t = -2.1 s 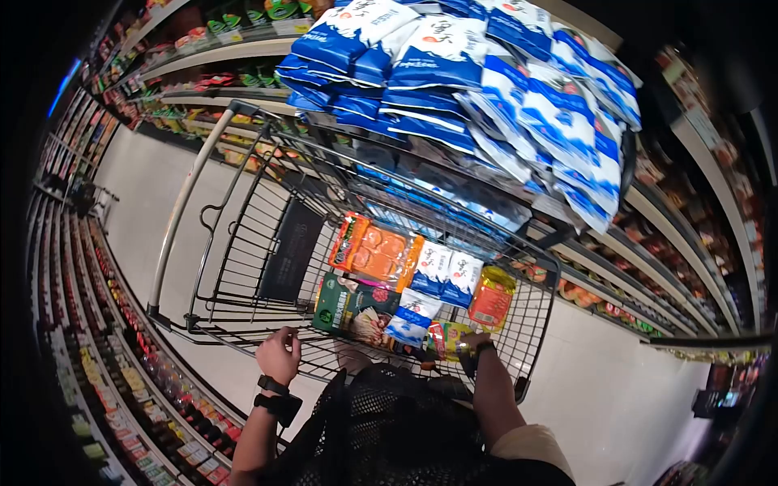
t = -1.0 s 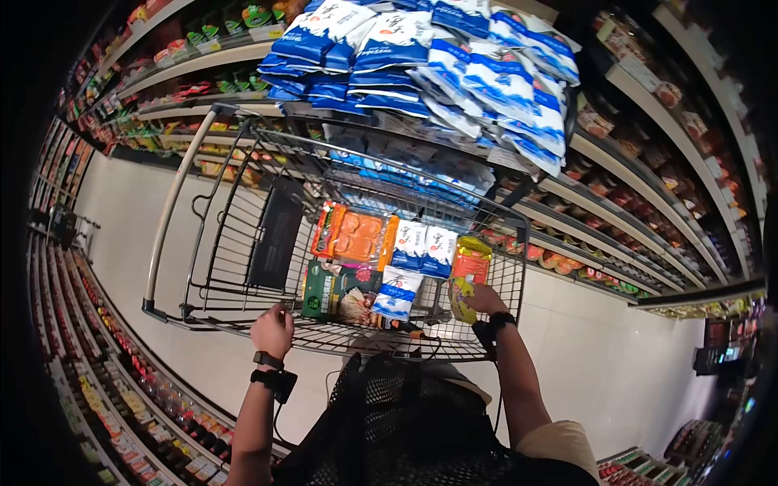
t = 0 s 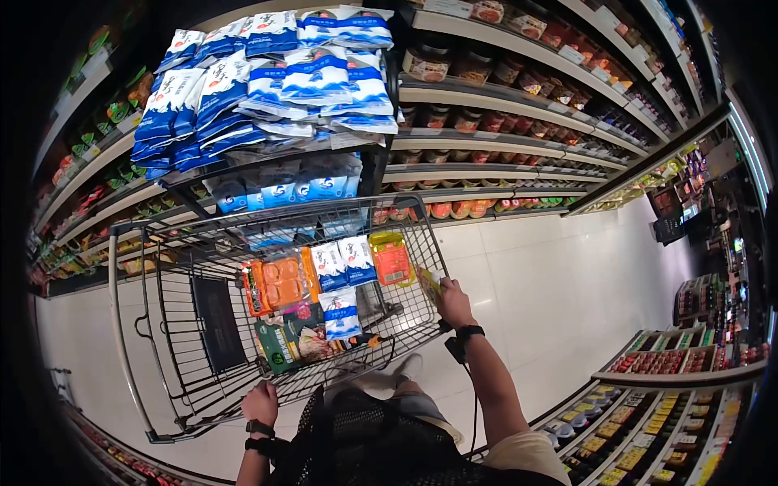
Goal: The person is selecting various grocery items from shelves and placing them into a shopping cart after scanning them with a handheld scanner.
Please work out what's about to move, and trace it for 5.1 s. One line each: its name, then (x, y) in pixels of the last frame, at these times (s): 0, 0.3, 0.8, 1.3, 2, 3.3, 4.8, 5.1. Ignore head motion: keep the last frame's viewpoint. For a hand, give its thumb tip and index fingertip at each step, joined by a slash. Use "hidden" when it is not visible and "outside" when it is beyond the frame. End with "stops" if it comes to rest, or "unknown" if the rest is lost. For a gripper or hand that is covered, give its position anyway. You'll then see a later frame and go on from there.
metal shopping cart: (298, 304) (347, 328) (432, 340) (509, 331) (587, 286) (649, 226) (688, 213) (688, 213)
yellow spouted seasoning pouch: (429, 286) (462, 316) (514, 326) (562, 316) (612, 290) (654, 236) (683, 219) (675, 226)
left hand: (268, 381)/(266, 386) (295, 406)/(292, 414) (359, 424)/(355, 431) (442, 420)/(438, 429) (552, 363)/(548, 371) (637, 267)/(634, 273) (685, 232)/(682, 218) (677, 227)/(673, 224)
right hand: (438, 295)/(441, 288) (468, 327)/(471, 321) (522, 338)/(522, 335) (566, 323)/(568, 321) (616, 297)/(617, 296) (656, 241)/(656, 241) (683, 215)/(681, 216) (674, 214)/(671, 219)

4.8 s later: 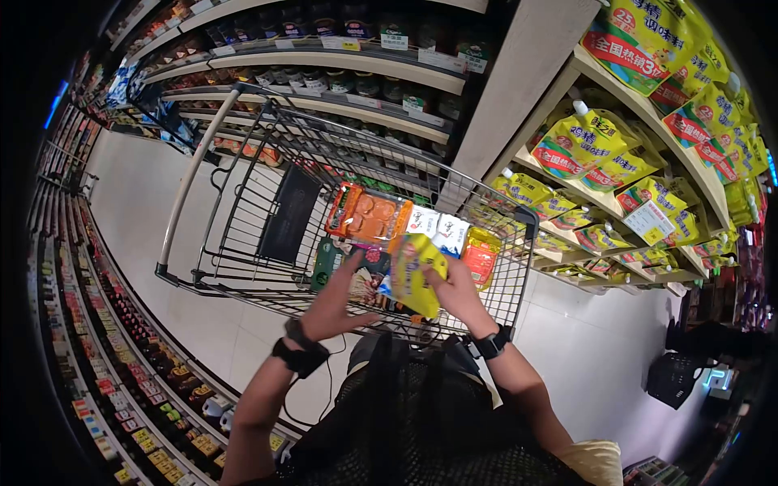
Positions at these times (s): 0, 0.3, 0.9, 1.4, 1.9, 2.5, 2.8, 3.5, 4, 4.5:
yellow spouted seasoning pouch: (417, 275) (363, 269) (337, 290) (346, 272) (337, 266) (349, 248) (341, 226) (477, 274) (541, 253) (591, 291)
black handheld barcode scanner: (128, 206) (128, 206) (128, 206) (417, 309) (433, 274) (416, 299) (464, 269) (550, 284) (591, 290) (642, 313)
left hand: (372, 311)/(357, 251) (353, 271)/(350, 254) (301, 279)/(314, 272) (317, 262)/(330, 258) (302, 264)/(318, 255) (314, 242)/(328, 231) (311, 218)/(331, 207) (515, 221)/(522, 231) (550, 257)/(551, 246) (615, 297)/(611, 294)
right hand: (425, 266)/(422, 264) (395, 241)/(385, 250) (443, 334)/(448, 321) (443, 314)/(446, 315) (434, 300)/(423, 279) (415, 325)/(410, 314) (455, 288)/(453, 276) (542, 299)/(528, 281) (586, 297)/(574, 282) (638, 324)/(632, 313)

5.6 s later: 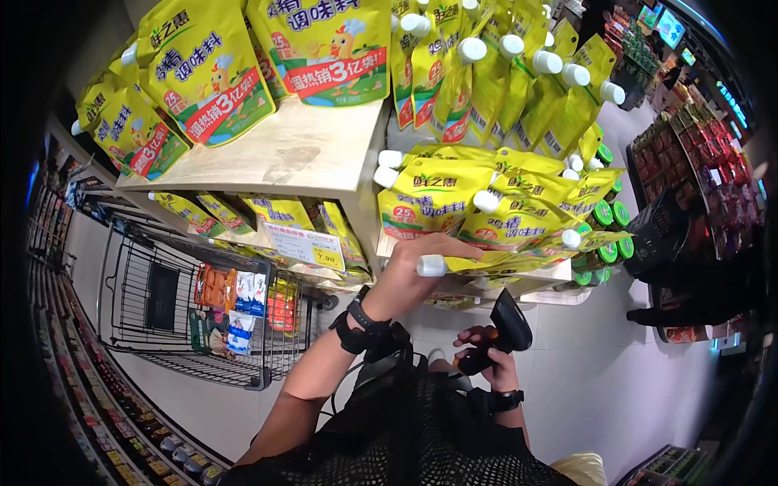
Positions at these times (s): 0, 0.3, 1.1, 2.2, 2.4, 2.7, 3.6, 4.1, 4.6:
metal shopping cart: (207, 310) (207, 310) (207, 310) (207, 310) (212, 318) (216, 313) (201, 299) (184, 301) (167, 294)
yellow spouted seasoning pouch: (492, 259) (518, 237) (505, 244) hidden hidden hidden hidden hidden hidden
black handheld barcode scanner: (501, 330) (524, 322) (488, 300) (302, 381) (259, 361) (237, 356) (194, 339) (175, 342) (152, 329)
left hand: (450, 263)/(476, 250) (472, 252)/(497, 225) (388, 273)/(379, 250) outside/(231, 482) (179, 446)/(176, 439) (150, 401)/(149, 395) (130, 336)/(129, 340) (116, 333)/(116, 336) (105, 321)/(105, 324)
right hand: (490, 352)/(473, 335) (477, 335)/(479, 310) (469, 329)/(470, 295) (293, 388)/(284, 374) (254, 362)/(247, 356) (234, 356)/(232, 355) (191, 344)/(197, 340) (171, 344)/(179, 343) (149, 331)/(155, 331)

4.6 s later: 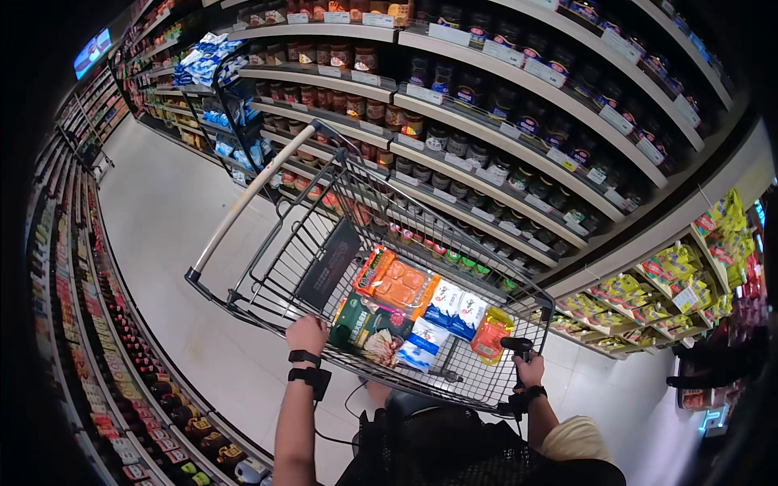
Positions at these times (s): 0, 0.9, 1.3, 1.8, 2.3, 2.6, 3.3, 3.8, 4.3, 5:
metal shopping cart: (379, 282) (338, 231) (341, 223) (347, 225) (356, 224) (360, 222) (362, 221) (365, 220) (361, 221) (358, 226)
black handheld barcode scanner: (518, 349) (457, 291) (453, 286) (458, 286) (471, 272) (475, 266) (481, 250) (485, 243) (482, 257) (453, 300)
left hand: (318, 316)/(310, 321) (263, 244)/(256, 248) (268, 230)/(263, 233) (278, 232)/(270, 239) (292, 224)/(286, 226) (300, 221)/(295, 224) (309, 217)/(303, 220) (317, 216)/(310, 219) (313, 218)/(306, 222) (306, 218)/(299, 222)
right hand: (512, 353)/(521, 353) (441, 283)/(455, 285) (436, 269)/(451, 272) (445, 269)/(458, 273) (461, 254)/(474, 257) (468, 247)/(480, 250) (475, 230)/(485, 233) (480, 224)/(490, 227) (473, 238)/(484, 234) (449, 284)/(454, 278)

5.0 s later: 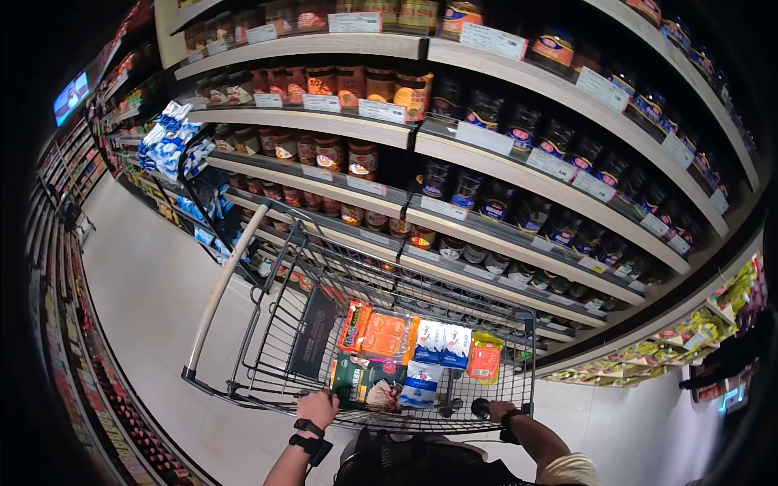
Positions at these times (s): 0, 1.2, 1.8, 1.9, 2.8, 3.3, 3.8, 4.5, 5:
metal shopping cart: (371, 340) (366, 328) (367, 326) (363, 325) (398, 334) (396, 322) (386, 316) (329, 340) (337, 335)
dark sauce jar with blue lid: (466, 190) (462, 185) (455, 188) (454, 194) (469, 371) (454, 371) hidden hidden hidden
dark sauce jar with blue lid: (434, 180) (434, 180) (434, 180) (434, 180) (434, 180) (434, 180) (434, 180) (445, 192) (423, 207)
left hand: (335, 395)/(327, 397) (332, 386)/(325, 389) (334, 397)/(327, 396) (334, 399)/(327, 395) (360, 390)/(358, 390) (358, 383)/(355, 384) (352, 388)/(349, 391) (346, 424)/(343, 423) (348, 411)/(344, 411)
right hand: (488, 414)/(490, 404) (454, 175)/(472, 156) (442, 188)/(449, 164) (446, 195)/(447, 166) (460, 370)/(478, 349) (454, 363)/(472, 353) (444, 330)/(461, 318) (424, 175)/(435, 174) (423, 214)/(426, 180)

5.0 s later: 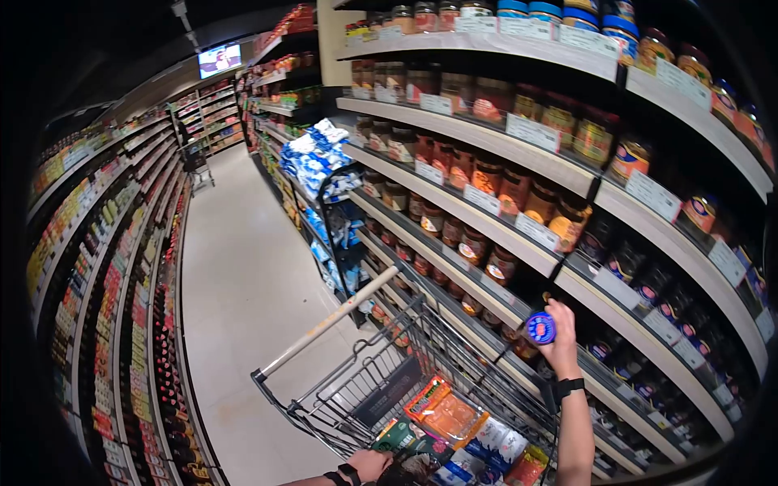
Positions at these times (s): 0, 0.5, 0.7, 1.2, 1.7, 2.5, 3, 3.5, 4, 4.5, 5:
metal shopping cart: (419, 401) (461, 414) (468, 412) (471, 410) (472, 401) (476, 398) (474, 400) (473, 401) (471, 403) (468, 411) (474, 417)
dark sauce jar with blue lid: (541, 328) (531, 457) (535, 465) (518, 473) (511, 471) (533, 460) stops
left hand: (394, 462)/(389, 461) (409, 455)/(407, 454) (409, 449)/(407, 448) (413, 445)/(410, 445) (412, 446)/(408, 445) (416, 439)/(411, 439) unknown
right hand: (539, 337)/(553, 311) (516, 456)/(539, 446) (523, 462)/(544, 460) (510, 472)/(528, 464) (501, 469)/(527, 465) (557, 439)/(566, 428) unknown

